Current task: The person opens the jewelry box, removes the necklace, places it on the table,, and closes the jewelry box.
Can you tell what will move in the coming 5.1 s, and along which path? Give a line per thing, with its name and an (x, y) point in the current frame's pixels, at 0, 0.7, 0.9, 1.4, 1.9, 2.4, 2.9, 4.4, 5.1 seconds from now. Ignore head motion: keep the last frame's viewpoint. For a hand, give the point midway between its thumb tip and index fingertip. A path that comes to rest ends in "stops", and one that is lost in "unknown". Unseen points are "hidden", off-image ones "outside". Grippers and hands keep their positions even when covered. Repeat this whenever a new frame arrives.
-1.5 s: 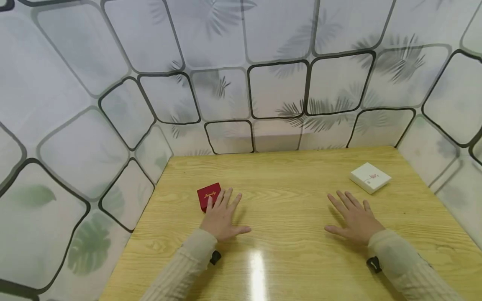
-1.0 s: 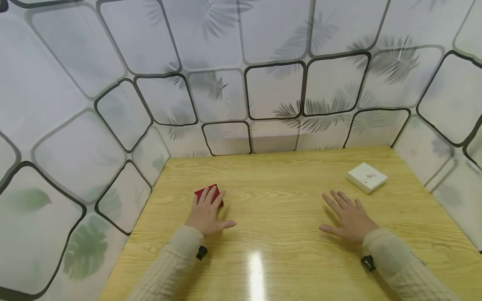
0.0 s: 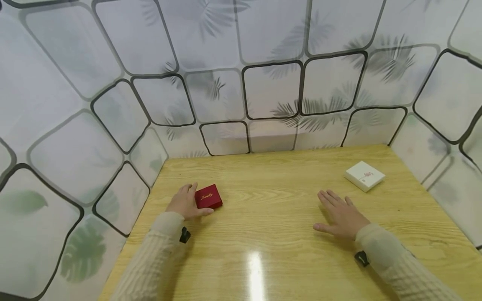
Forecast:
red jewelry box lid with gold lettering: (207, 196) (207, 196) (208, 196) (208, 197) (212, 200) (221, 202) (229, 206) (262, 211) (269, 214)
red jewelry box base: (210, 205) (210, 205) (211, 205) (211, 205) (216, 208) (224, 211) (232, 215) (265, 220) (272, 223)
left hand: (205, 196) (205, 198) (206, 199) (206, 200) (209, 204) (218, 207) (227, 209) (260, 214) (267, 217)

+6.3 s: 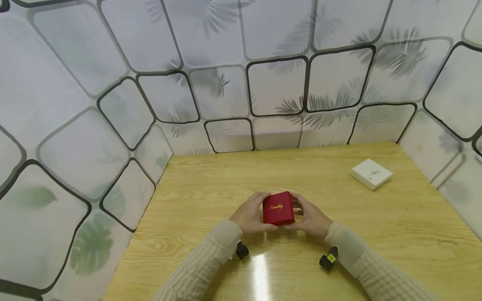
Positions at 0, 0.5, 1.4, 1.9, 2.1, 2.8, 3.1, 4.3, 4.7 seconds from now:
red jewelry box lid with gold lettering: (277, 207) (278, 207) (278, 209) (278, 209) (278, 210) (278, 208) (278, 206) (251, 185) (244, 185)
left hand: (275, 209) (275, 210) (275, 212) (277, 214) (277, 214) (276, 211) (277, 210) (249, 190) (242, 188)

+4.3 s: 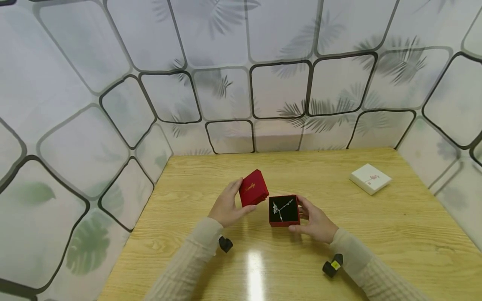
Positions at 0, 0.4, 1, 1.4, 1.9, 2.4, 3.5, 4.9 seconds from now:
red jewelry box lid with gold lettering: (252, 186) (245, 187) (237, 184) (229, 185) (224, 188) stops
red jewelry box base: (284, 213) (285, 213) (287, 213) (288, 212) (288, 211) (291, 209) stops
black foam insert: (284, 209) (285, 209) (287, 210) (288, 209) (288, 207) (291, 205) stops
silver pendant necklace: (279, 210) (280, 210) (283, 210) (284, 209) (284, 207) stops
left hand: (250, 192) (243, 190) (234, 188) (227, 189) (222, 190) (222, 193) (243, 192) (265, 205)
right hand: (291, 210) (292, 209) (293, 209) (293, 208) (294, 206) (297, 205) stops

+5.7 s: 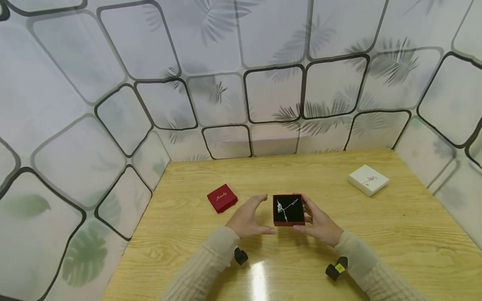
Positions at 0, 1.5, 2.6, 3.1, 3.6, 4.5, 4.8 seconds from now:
right hand: (295, 208) (291, 213) (293, 206) (286, 208) (280, 214) stops

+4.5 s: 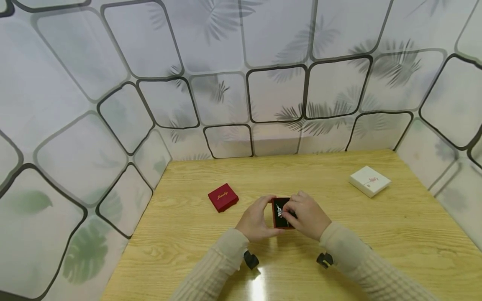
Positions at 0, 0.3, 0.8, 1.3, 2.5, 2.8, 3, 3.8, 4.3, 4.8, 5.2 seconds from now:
silver pendant necklace: (280, 212) (280, 213) (281, 214) (281, 215) (279, 217) (280, 218) (280, 219) (282, 220) stops
right hand: (283, 214) (283, 214) (283, 214) (284, 216) (283, 220) (283, 221) (283, 222) (290, 205) (292, 200) stops

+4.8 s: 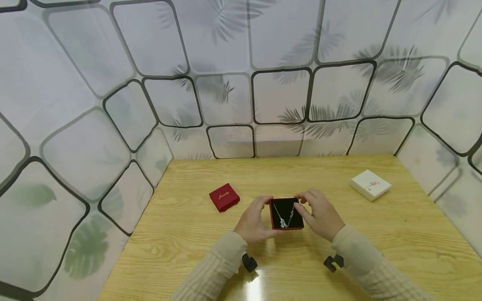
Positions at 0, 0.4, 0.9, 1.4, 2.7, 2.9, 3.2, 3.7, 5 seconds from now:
red jewelry box base: (286, 215) (286, 217) (287, 218) (288, 219) (289, 222) (288, 223) (287, 227) (284, 229) (281, 233)
left hand: (279, 213) (279, 214) (279, 216) (280, 216) (281, 220) (281, 220) (281, 223) (277, 225) (272, 229)

